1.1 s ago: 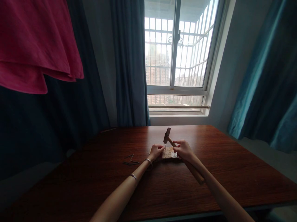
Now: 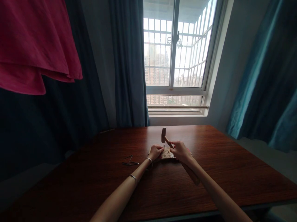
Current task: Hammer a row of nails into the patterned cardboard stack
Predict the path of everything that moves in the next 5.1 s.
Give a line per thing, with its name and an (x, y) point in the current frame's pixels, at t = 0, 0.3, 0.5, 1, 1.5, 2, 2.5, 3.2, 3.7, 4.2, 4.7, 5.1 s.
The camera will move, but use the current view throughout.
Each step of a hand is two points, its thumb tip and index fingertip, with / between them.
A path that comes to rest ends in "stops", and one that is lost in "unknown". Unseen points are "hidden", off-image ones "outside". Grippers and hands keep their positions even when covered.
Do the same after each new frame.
wooden-handled hammer: (175, 152) (175, 151) (175, 151) (176, 151) (175, 153) (176, 153) (175, 151) (175, 152) (183, 154) (203, 164) (206, 167) (206, 168)
left hand: (164, 148)/(164, 151) (164, 148)/(164, 151) (164, 149)/(164, 151) (164, 149)/(165, 151) (164, 149)/(165, 150) (164, 149)/(165, 150) (164, 149)/(165, 150) (164, 149)/(165, 150) (164, 150)/(164, 149) (155, 145)/(157, 142) (135, 151)/(138, 149) (133, 155)/(133, 157)
right hand: (172, 149)/(168, 143) (172, 149)/(168, 143) (172, 149)/(169, 142) (172, 148)/(169, 141) (171, 150)/(168, 143) (172, 150)/(169, 143) (172, 149)/(169, 142) (171, 149)/(168, 142) (178, 149)/(178, 142) (197, 157)/(198, 153) (203, 160)/(202, 158) (202, 163)/(204, 164)

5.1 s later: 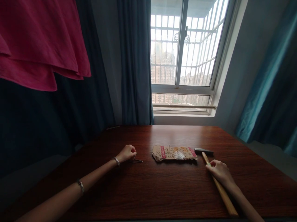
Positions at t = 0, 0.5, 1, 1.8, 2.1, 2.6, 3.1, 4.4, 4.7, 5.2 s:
metal nail: hidden (136, 155) (135, 156) (167, 163) (168, 162) (169, 163) (177, 147) (170, 148) stops
left hand: (137, 153)/(136, 154) (135, 156)/(134, 158) (134, 158)/(132, 159) (167, 165)/(167, 166) (168, 164)/(168, 165) (170, 166)/(168, 169) (163, 150)/(164, 146) (167, 152)/(169, 147) stops
right hand: (208, 165)/(210, 167) (209, 166)/(210, 168) (211, 163)/(212, 164) (169, 166)/(166, 165) (169, 165)/(167, 163) (170, 164)/(167, 165) (176, 148)/(175, 148) (172, 146)/(170, 147) stops

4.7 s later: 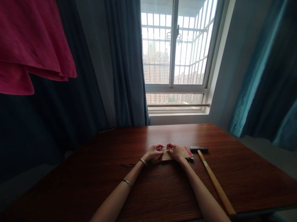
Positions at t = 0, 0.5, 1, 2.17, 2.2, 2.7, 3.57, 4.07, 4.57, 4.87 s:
right hand: (168, 147)/(166, 148) (168, 147)/(167, 149) (168, 146)/(166, 148) (167, 147)/(166, 147) (168, 147)/(166, 147) (168, 146)/(166, 147) (167, 146)/(166, 147) (178, 141)/(176, 137) unknown

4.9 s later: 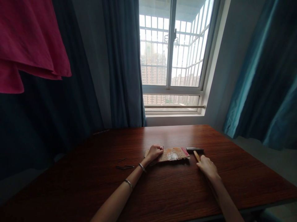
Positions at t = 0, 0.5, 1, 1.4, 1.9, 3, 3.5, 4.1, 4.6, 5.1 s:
wooden-handled hammer: (205, 171) (199, 157) (181, 153) (181, 154) (181, 155) (180, 154) (179, 155) (179, 154) (182, 148) (189, 155)
right hand: (199, 163)/(201, 163) (192, 151)/(193, 145) (174, 149)/(170, 145) (175, 150)/(170, 145) (175, 151)/(169, 144) (174, 150)/(168, 141) (173, 150)/(167, 142) (173, 150)/(167, 139) (176, 149)/(173, 138) (187, 148)/(190, 155)

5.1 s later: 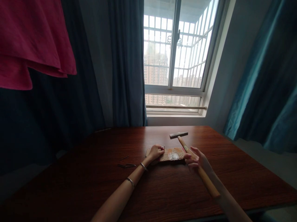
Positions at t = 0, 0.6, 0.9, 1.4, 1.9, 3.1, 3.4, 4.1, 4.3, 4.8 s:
wooden-handled hammer: (190, 155) (183, 161) (182, 158) (178, 157) stops
right hand: (189, 148)/(191, 155) (184, 158)/(179, 164) (181, 159)/(178, 160) (176, 155)/(174, 157) stops

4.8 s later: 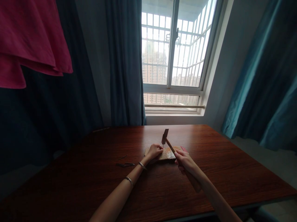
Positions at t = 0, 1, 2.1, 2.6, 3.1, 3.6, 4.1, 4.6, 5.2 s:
wooden-handled hammer: (176, 155) (177, 155) (176, 156) (177, 152) (176, 154) (175, 157) (176, 157) (181, 156) (182, 155)
left hand: (162, 150)/(163, 150) (163, 150)/(163, 150) (163, 150)/(163, 150) (164, 150)/(163, 151) (164, 150)/(163, 151) (164, 150)/(163, 151) (164, 150)/(163, 150) (163, 150)/(163, 150) (159, 149)/(160, 144)
right hand: (174, 152)/(172, 154) (174, 152)/(171, 154) (174, 152)/(173, 154) (175, 151)/(173, 152) (174, 153)/(171, 152) (174, 154)/(171, 154) (174, 155)/(171, 154) (177, 155)/(176, 150) (179, 156)/(178, 151)

